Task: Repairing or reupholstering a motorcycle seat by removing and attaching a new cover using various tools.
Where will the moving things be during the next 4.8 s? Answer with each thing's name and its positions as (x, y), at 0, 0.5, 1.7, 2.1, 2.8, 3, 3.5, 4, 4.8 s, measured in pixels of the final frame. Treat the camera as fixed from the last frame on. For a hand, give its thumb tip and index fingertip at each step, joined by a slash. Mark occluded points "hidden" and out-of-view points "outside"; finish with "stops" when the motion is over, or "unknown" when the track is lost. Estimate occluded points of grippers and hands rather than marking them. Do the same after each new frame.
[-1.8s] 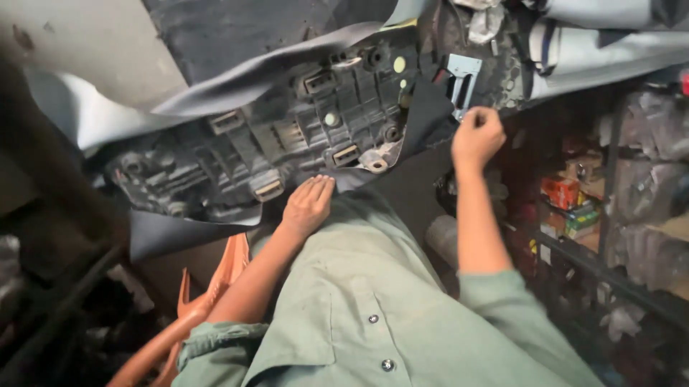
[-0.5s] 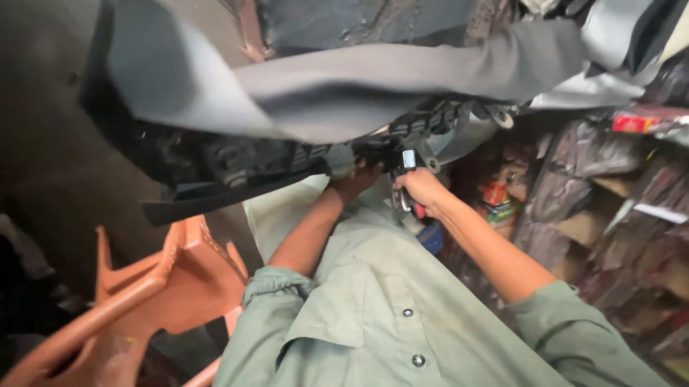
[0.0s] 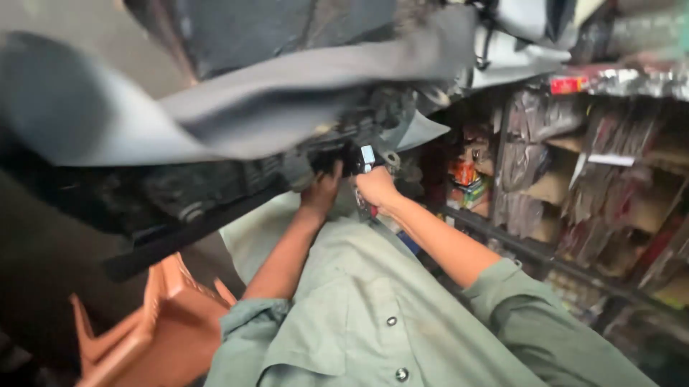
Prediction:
motorcycle seat with dark grey vinyl cover: (242, 140) (279, 106) (386, 111) (332, 97) (311, 129) (319, 123) (323, 121) (340, 113) (341, 125)
silver staple gun with red handle: (367, 175) (439, 166) (461, 85) stops
left hand: (333, 175)/(337, 158) (345, 162)/(350, 144) (338, 99)/(319, 80) (388, 33)/outside (377, 35)/(356, 14) (388, 45)/(365, 23) (377, 43)/(353, 32) (380, 51)/(354, 59) (410, 140)/(403, 57)
right hand: (360, 179)/(359, 180) (431, 162)/(433, 164) (464, 33)/(475, 11) (429, 20)/outside (398, 44)/(423, 47) (394, 51)/(420, 49) (389, 46)/(405, 54) (411, 49)/(422, 39) (403, 61)/(404, 62)

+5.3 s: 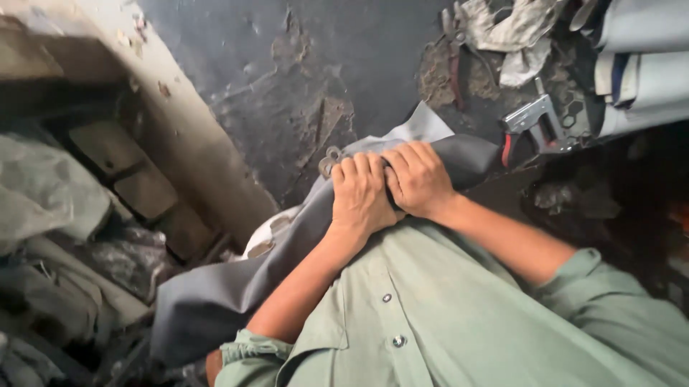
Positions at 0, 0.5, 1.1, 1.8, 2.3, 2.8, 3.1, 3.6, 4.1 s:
motorcycle seat with dark grey vinyl cover: (307, 220) (304, 229) (340, 229) (299, 211) (287, 221) (287, 227) (285, 231) (276, 244) (283, 247)
silver staple gun with red handle: (534, 123) (534, 123) (534, 123) (491, 96) (497, 144) (396, 224) (395, 224) (411, 222) (469, 228)
left hand: (402, 207)/(377, 159) (412, 208)/(379, 162) (386, 201)/(372, 174) (378, 234)/(381, 216) (383, 238)/(383, 219) (388, 244)/(382, 217) (387, 249)/(380, 219) (344, 221)/(334, 204) (345, 222)/(327, 196)
right hand: (386, 164)/(390, 157) (382, 151)/(393, 159) (390, 154)/(401, 162) (470, 96)/(500, 77) (487, 144)/(496, 135) (404, 229)/(419, 230) (403, 225)/(416, 227) (414, 228)/(423, 221) (478, 221)/(478, 220)

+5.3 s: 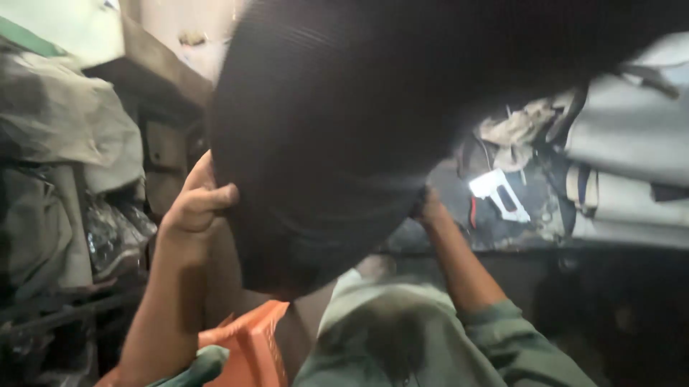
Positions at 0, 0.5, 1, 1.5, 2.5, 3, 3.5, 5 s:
motorcycle seat with dark grey vinyl cover: (377, 118) (359, 146) (332, 182) (319, 186) (319, 196) (317, 218) (300, 200) (361, 159)
left hand: (240, 196)/(259, 162) (259, 169)/(277, 152) (249, 152)/(237, 132) (244, 164)/(243, 150) (253, 162)/(258, 170) (255, 177)/(256, 187) (284, 193)/(259, 168) (267, 231)/(250, 211)
right hand: (413, 181)/(392, 171) (350, 168)/(400, 125) (347, 164)/(377, 141) (287, 148)/(297, 129) (268, 151)/(286, 149) (278, 189)/(301, 194) (278, 173)/(300, 175) (355, 215)/(347, 190)

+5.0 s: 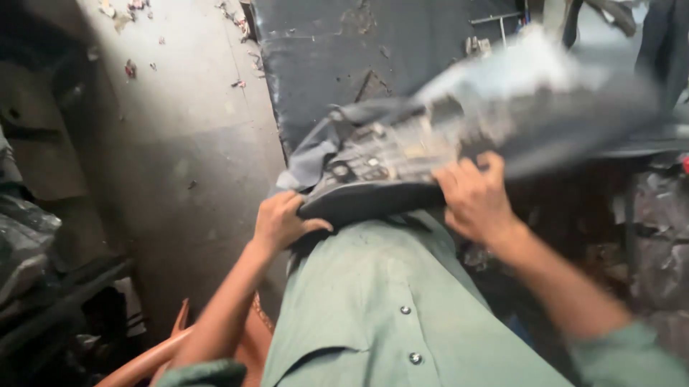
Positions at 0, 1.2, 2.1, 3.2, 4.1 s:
motorcycle seat with dark grey vinyl cover: (447, 140) (387, 137) (395, 147) (422, 134) (333, 104)
silver staple gun with red handle: hidden (500, 154) (402, 234) (480, 151) (480, 151)
left hand: (334, 230)/(303, 211) (392, 225)/(381, 225) (383, 239)/(380, 239) (441, 216)/(425, 196) (338, 144)/(289, 113)
right hand: (448, 199)/(437, 176) (485, 163)/(507, 156) (407, 240)/(413, 238) (440, 183)/(426, 190) (337, 168)/(358, 136)

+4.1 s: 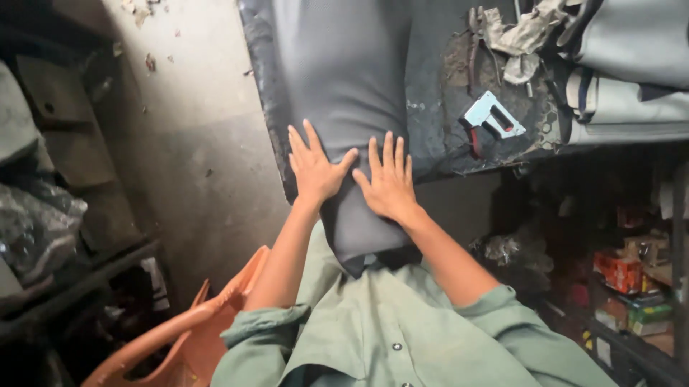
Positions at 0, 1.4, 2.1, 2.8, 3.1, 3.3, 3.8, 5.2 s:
motorcycle seat with dark grey vinyl cover: (347, 108) (359, 140) (386, 153) (391, 178) (393, 180) (379, 175) (366, 179) (339, 156)
left hand: (355, 150)/(302, 120) (265, 104)/(282, 107) (392, 127)/(374, 76) (397, 119)/(358, 92) (393, 133)/(364, 92) (365, 175)/(356, 110) (354, 182)/(351, 132) (361, 211)/(364, 187)
right hand: (355, 174)/(376, 138) (390, 120)/(414, 78) (390, 234)/(398, 197) (405, 128)/(420, 120) (400, 121)/(420, 128) (384, 144)/(410, 150) (375, 176)/(376, 161) (361, 166)/(375, 178)

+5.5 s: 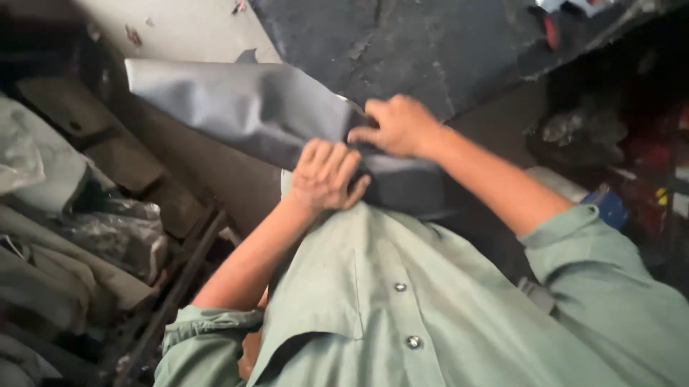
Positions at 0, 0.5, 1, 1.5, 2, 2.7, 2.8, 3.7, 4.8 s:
motorcycle seat with dark grey vinyl cover: (328, 134) (401, 112) (372, 125) (351, 130) (346, 116) (345, 129) (340, 124) (352, 125) (357, 140)
left hand: (366, 175)/(355, 156) (373, 27)/(350, 31) (322, 60)/(312, 65) (359, 103)/(306, 69) (354, 94)/(305, 73) (327, 57)/(303, 84) (337, 71)/(304, 74) (368, 74)/(318, 88) (391, 90)/(330, 78)
right hand: (354, 129)/(377, 118) (459, 201)/(469, 162) (348, 124)/(340, 68) (318, 71)/(323, 72) (382, 107)/(366, 75) (323, 95)/(328, 72) (319, 87)/(327, 78) (456, 189)/(443, 151) (349, 60)/(358, 60)

